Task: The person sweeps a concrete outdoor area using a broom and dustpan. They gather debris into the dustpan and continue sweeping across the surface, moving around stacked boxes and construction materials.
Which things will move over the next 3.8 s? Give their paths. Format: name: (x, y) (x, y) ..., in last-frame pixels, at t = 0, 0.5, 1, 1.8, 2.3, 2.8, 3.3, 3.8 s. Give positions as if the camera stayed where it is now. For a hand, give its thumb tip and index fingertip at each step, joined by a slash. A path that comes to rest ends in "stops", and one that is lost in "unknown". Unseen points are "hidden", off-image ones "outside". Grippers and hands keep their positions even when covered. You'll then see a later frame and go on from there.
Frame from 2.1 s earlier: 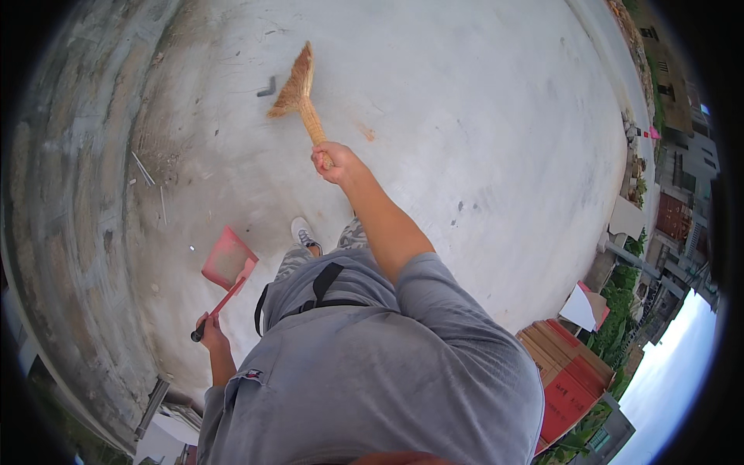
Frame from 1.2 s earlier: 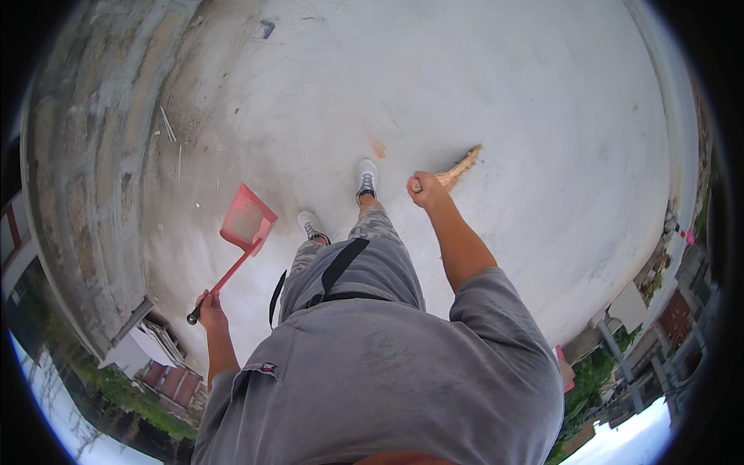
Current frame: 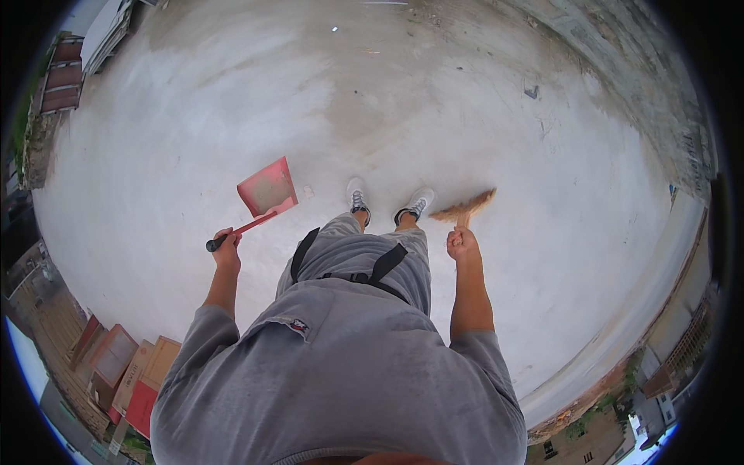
straw broom: (464, 216) (400, 121) (429, 126) (499, 172) (323, 125) (417, 88) (314, 106) (264, 67)
red long-handled dustpan: (269, 191) (279, 193) (296, 187) (299, 203) (270, 198) (246, 186) stops
left hand: (232, 235)/(228, 230) (229, 230)/(233, 233) (233, 229)/(235, 232) (237, 266)/(235, 266) (222, 254)/(221, 253) (230, 243)/(226, 239) (225, 255)/(219, 248) (226, 261)/(227, 261)
right hand: (457, 225)/(459, 230) (417, 183)/(416, 191) (447, 156)/(446, 159) (490, 238)/(491, 238) (338, 157)/(341, 157) (394, 146)/(397, 148) (334, 126)/(337, 129) (281, 101)/(285, 101)

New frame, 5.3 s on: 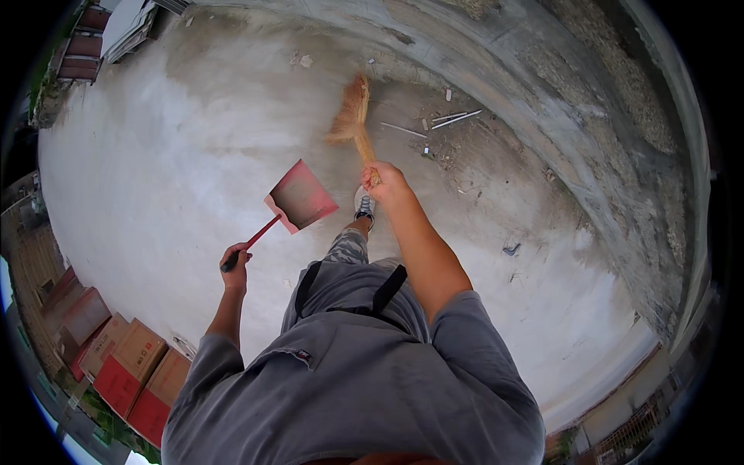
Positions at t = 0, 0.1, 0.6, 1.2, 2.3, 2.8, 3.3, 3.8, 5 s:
straw broom: (359, 130) (394, 140) (356, 71) (528, 222) (450, 209) (457, 187) (426, 220) (403, 215) (423, 236)
red long-handled dustpan: (301, 198) (294, 187) (300, 192) (311, 192) (304, 181) (321, 179) (322, 180) (324, 178) (366, 190)
short silver rod: (449, 116) (449, 116) (449, 116) (449, 116) (449, 116) (449, 116) (396, 131) (332, 155) (348, 180)
thin gray rod: (405, 129) (405, 129) (405, 129) (405, 129) (405, 129) (405, 129) (405, 129) (357, 161) (360, 203)
left hand: (244, 250)/(246, 246) (241, 249)/(243, 245) (236, 249)/(237, 244) (249, 235)/(251, 231) (277, 191)/(278, 189) (299, 183)/(300, 180) (304, 182)/(306, 177) (304, 188)/(304, 185) (346, 196)/(348, 190)
right hand: (371, 165)/(371, 167) (373, 163)/(374, 164) (362, 84)/(362, 86) (521, 226)/(520, 227) (440, 282)/(448, 270) (448, 277)/(465, 259) (433, 311)/(446, 288) (409, 309)/(419, 286) (422, 333)/(436, 313)

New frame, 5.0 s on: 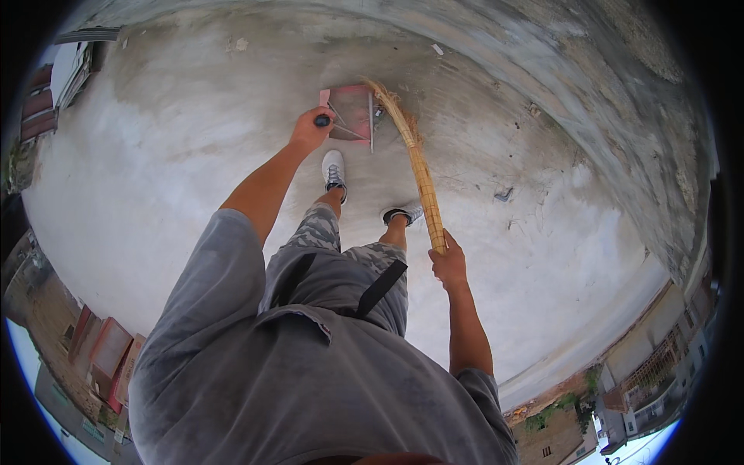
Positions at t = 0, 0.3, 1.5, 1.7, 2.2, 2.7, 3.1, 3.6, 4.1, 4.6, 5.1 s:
straw broom: (415, 151) (430, 150) (372, 171) (400, 150) (399, 89) (485, 98) (445, 70) (435, 61) (481, 160) (459, 221) (584, 254)
red long-handled dustpan: (348, 114) (345, 112) (267, 87) (254, 86) (259, 105) (255, 97) (255, 94) (255, 98) (260, 106) (299, 116) (395, 135)
long silver rod: (371, 122) (371, 122) (243, 90) (227, 84) (249, 63) (261, 37) (258, 40) (276, 66) (294, 101) (404, 152) (504, 216)
thin gray rod: (346, 133) (346, 133) (278, 104) (269, 100) (272, 113) hidden hidden hidden hidden hidden hidden
left hand: (328, 124)/(330, 117) (319, 122)/(319, 117) (164, 151)/(166, 147) (162, 162)/(162, 157) (171, 166)/(174, 165) (167, 139)/(174, 140) (156, 153)/(161, 155) (148, 144)/(152, 146) (145, 141)/(150, 143) (127, 169)/(141, 162) (166, 143)/(181, 137)
right hand: (434, 254)/(445, 232) (436, 250)/(451, 227) (412, 256)/(410, 244) (428, 224)/(428, 215) (426, 163)/(428, 154) (480, 135)/(480, 137) (455, 133)/(457, 130) (477, 97)/(471, 93) (453, 254)/(460, 237) (456, 275)/(457, 268) (520, 290)/(529, 285)

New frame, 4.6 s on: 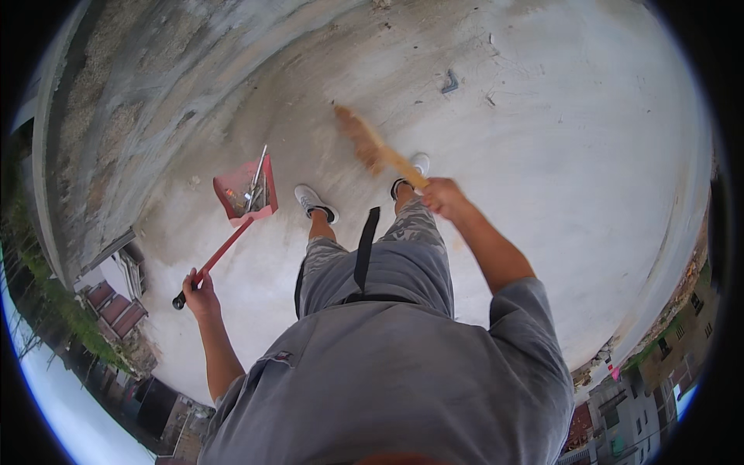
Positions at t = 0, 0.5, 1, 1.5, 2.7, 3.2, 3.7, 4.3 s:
straw broom: (386, 153) (508, 69) (509, 318) (646, 53) hidden (621, 86) (657, 225) (589, 201)
red long-handled dustpan: (246, 192) (289, 154) (257, 207) (225, 132) (227, 181) (294, 93) (292, 91) (212, 182)
long silver rod: (258, 173) (305, 140) (292, 191) (259, 120) (263, 146) (352, 57) (345, 66) (241, 151)
left hand: (187, 276)/(193, 270) (188, 251)/(194, 245) (152, 292)/(161, 292) (142, 260)/(155, 256) (144, 364)/(153, 359) (105, 358)/(124, 361) (110, 301)/(131, 301) (119, 329)/(132, 318)
right hand: (423, 189)/(423, 183) (485, 153)/(498, 141) (504, 319)/(506, 324) (612, 176)/(613, 174) (680, 174)/(674, 157) (646, 175)/(647, 176) (602, 297)/(602, 303) (610, 178)/(612, 185)

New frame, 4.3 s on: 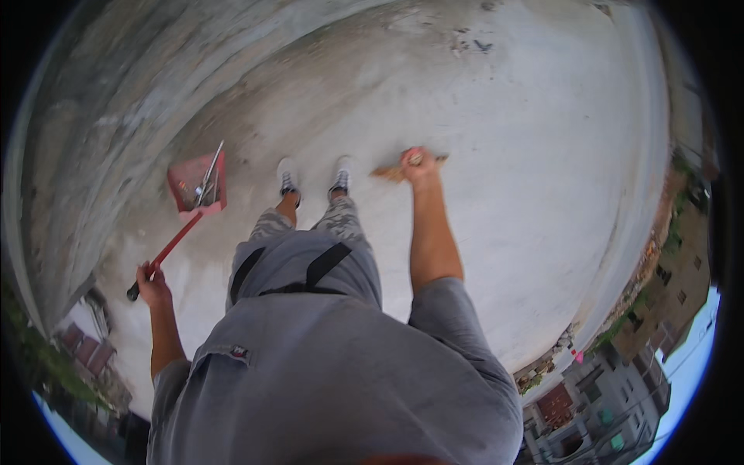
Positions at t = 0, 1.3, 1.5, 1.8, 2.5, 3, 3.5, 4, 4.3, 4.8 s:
straw broom: (407, 170) (271, 105) (283, 108) (391, 48) (370, 18) outside (480, 17) (533, 192) (522, 224) (534, 71)
red long-handled dustpan: (199, 184) (218, 222) (220, 216) (228, 205) (276, 87) (320, 40) (345, 18) (399, 20) (430, 22) (472, 2)
long silver rod: (213, 169) (226, 207) (231, 200) (241, 190) (289, 77) (337, 38) (360, 23) (413, 27) (440, 28) (482, 12)
left hand: (138, 264)/(146, 260) (183, 287)/(189, 284) (177, 283)/(183, 282) (179, 291)/(186, 289) (190, 155)/(195, 156) (236, 60)/(236, 63) outside/(267, 3) outside outside outside
right hand: (422, 152)/(423, 156) (295, 152)/(299, 151) (307, 125)/(311, 126) (399, 82)/(402, 84) (398, 23)/(401, 26) (464, 34)/(467, 37) (464, 53)/(464, 58) (504, 212)/(506, 215) (503, 218)/(504, 221) (513, 62)/(514, 65)

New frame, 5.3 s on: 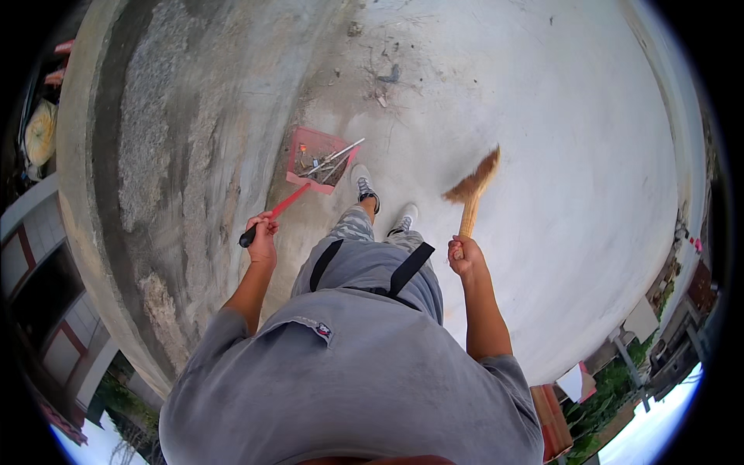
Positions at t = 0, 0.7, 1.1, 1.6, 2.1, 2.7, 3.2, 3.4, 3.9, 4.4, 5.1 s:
straw broom: (474, 195) (363, 44) (334, 119) outside (431, 48) (540, 96) (520, 153) (491, 84) (470, 167) (412, 1) (580, 162)
red long-handled dustpan: (320, 160) (284, 183) (289, 199) (310, 175) (335, 106) (350, 80) (355, 81) (356, 71) (337, 61) (322, 80) (378, 38)
long silver rod: (337, 155) (299, 175) (301, 184) (321, 157) (349, 91) (369, 75) (373, 82) (375, 72) (354, 61) (340, 78) (393, 36)
left hand: (264, 220)/(262, 220) (270, 259)/(270, 260) (278, 306)/(277, 308) (293, 288)/(292, 290) (285, 229)/(285, 231) (262, 128)/(261, 131) (259, 89)/(259, 91) (264, 76)/(263, 77) (264, 93)/(261, 92) (251, 117)/(249, 116) (296, 39)/(293, 50)
right hand: (454, 233)/(458, 236) (377, 101)/(380, 104) (386, 127)/(389, 125) (426, 0)/(425, 3) (484, 75)/(485, 76) (536, 153)/(539, 158) (488, 153)/(492, 156) (486, 125)/(488, 130) (461, 173)/(465, 177) (410, 25)/(412, 28) (569, 159)/(570, 161)

